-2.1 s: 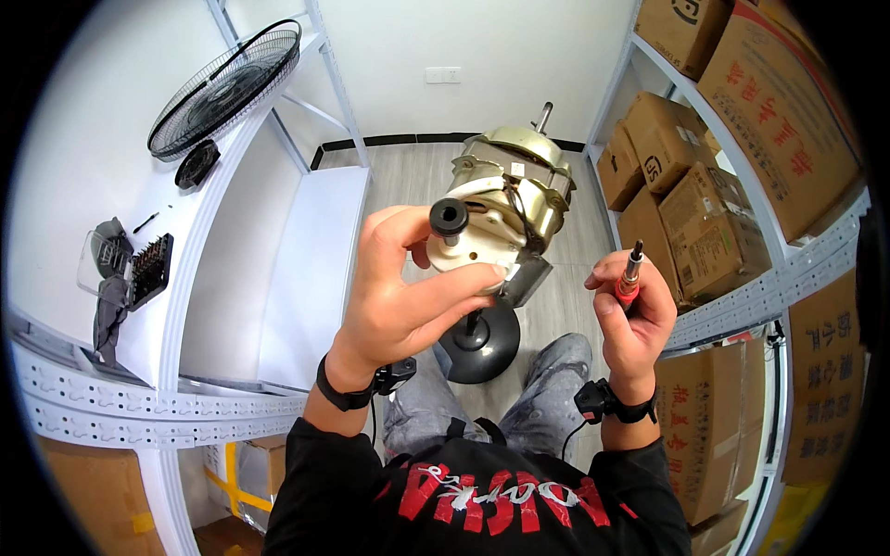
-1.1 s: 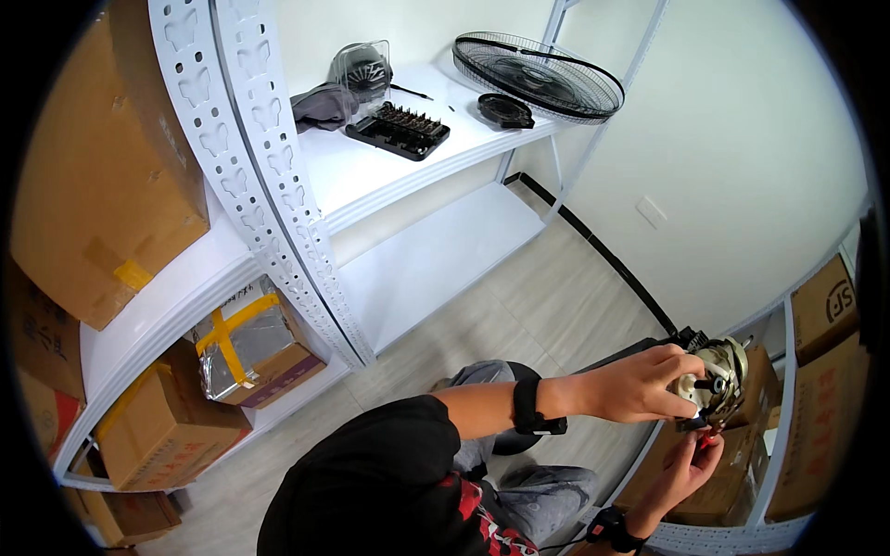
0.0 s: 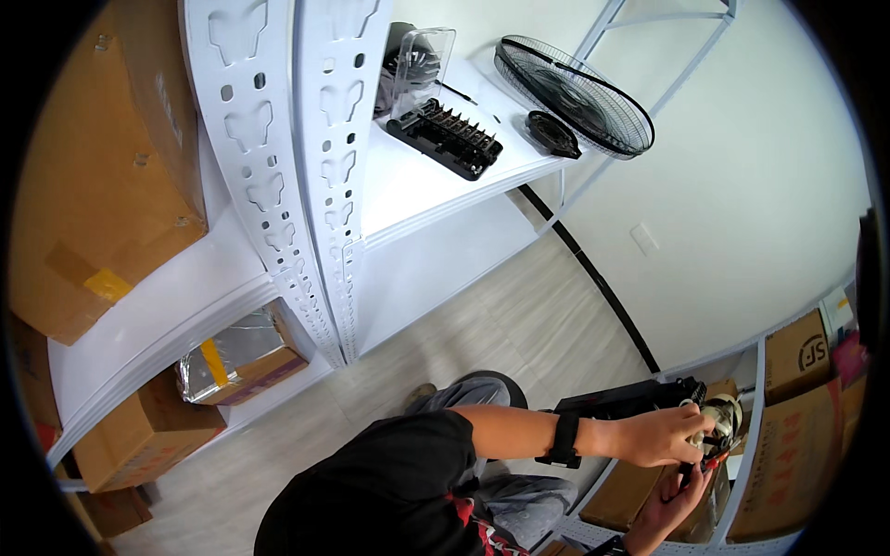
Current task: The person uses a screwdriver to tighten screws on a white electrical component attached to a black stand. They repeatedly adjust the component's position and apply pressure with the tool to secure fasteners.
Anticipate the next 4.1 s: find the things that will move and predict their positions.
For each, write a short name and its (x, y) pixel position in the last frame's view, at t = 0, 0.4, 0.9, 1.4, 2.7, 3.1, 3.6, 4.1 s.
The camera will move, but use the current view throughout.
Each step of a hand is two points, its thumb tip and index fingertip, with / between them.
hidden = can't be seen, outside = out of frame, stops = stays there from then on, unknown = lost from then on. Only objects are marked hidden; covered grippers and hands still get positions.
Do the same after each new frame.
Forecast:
fan motor on black stand: (715, 424) (719, 430) (715, 436) (703, 428) (698, 431) stops
left hand: (684, 461)/(689, 460) (686, 465)/(692, 463) (658, 434)/(668, 431) (437, 133)/(444, 120) (418, 137)/(413, 139) (460, 140)/(465, 141) (449, 146)/(455, 147) (445, 145)/(459, 143)

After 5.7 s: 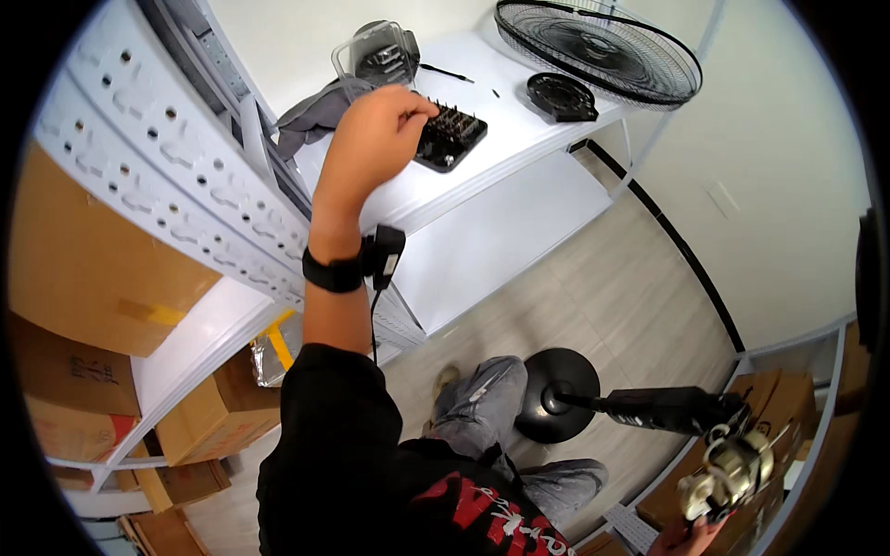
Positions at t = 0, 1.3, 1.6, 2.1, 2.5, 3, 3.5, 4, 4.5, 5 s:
red and black screwdriver: hidden (692, 499) (731, 513) (512, 76) (478, 99) (467, 140) (464, 139) stops
fan motor on black stand: (729, 473) (761, 475) (761, 458) stops
left hand: (418, 116)/(424, 111) (482, 307)/(498, 279) (470, 278)/(494, 249) (350, 342)/(370, 318) (233, 331)/(236, 311) (242, 327)/(240, 309) stops
right hand: (691, 512)/(717, 486) (677, 493)/(690, 484) (721, 513)/(725, 509) (575, 115)/(558, 76) (493, 103)/(481, 95) (486, 144)/(479, 140) (486, 147)/(480, 143) (486, 147)/(482, 144) (480, 141)/(474, 138) (483, 140)/(475, 137)

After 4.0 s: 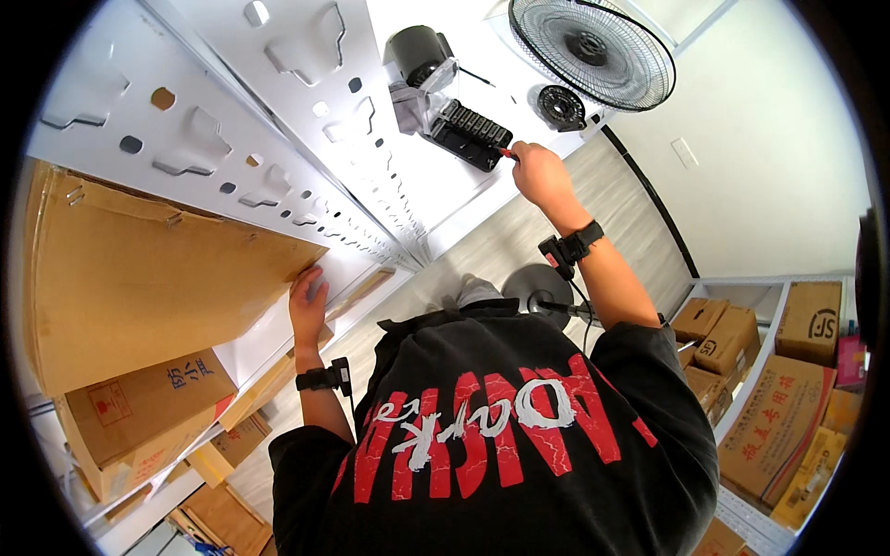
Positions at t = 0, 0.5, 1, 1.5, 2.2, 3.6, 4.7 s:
red and black screwdriver: (508, 153) (504, 149) (505, 152) (513, 159) (610, 269) (597, 317) (676, 343)
small silver screw: hidden hidden hidden (472, 148) (542, 207) (532, 253) hidden
left hand: (324, 285)/(320, 271) (323, 285)/(320, 270) (324, 285)/(321, 271) (333, 298)/(336, 287) (541, 214)/(556, 195) (526, 257)/(534, 236) (455, 140)/(456, 140)
right hand: (522, 160)/(518, 155) (518, 155)/(513, 149) (522, 158)/(515, 152) (525, 167)/(521, 155) (624, 298)/(632, 278) (608, 347)/(618, 328) (681, 371)/(691, 356)

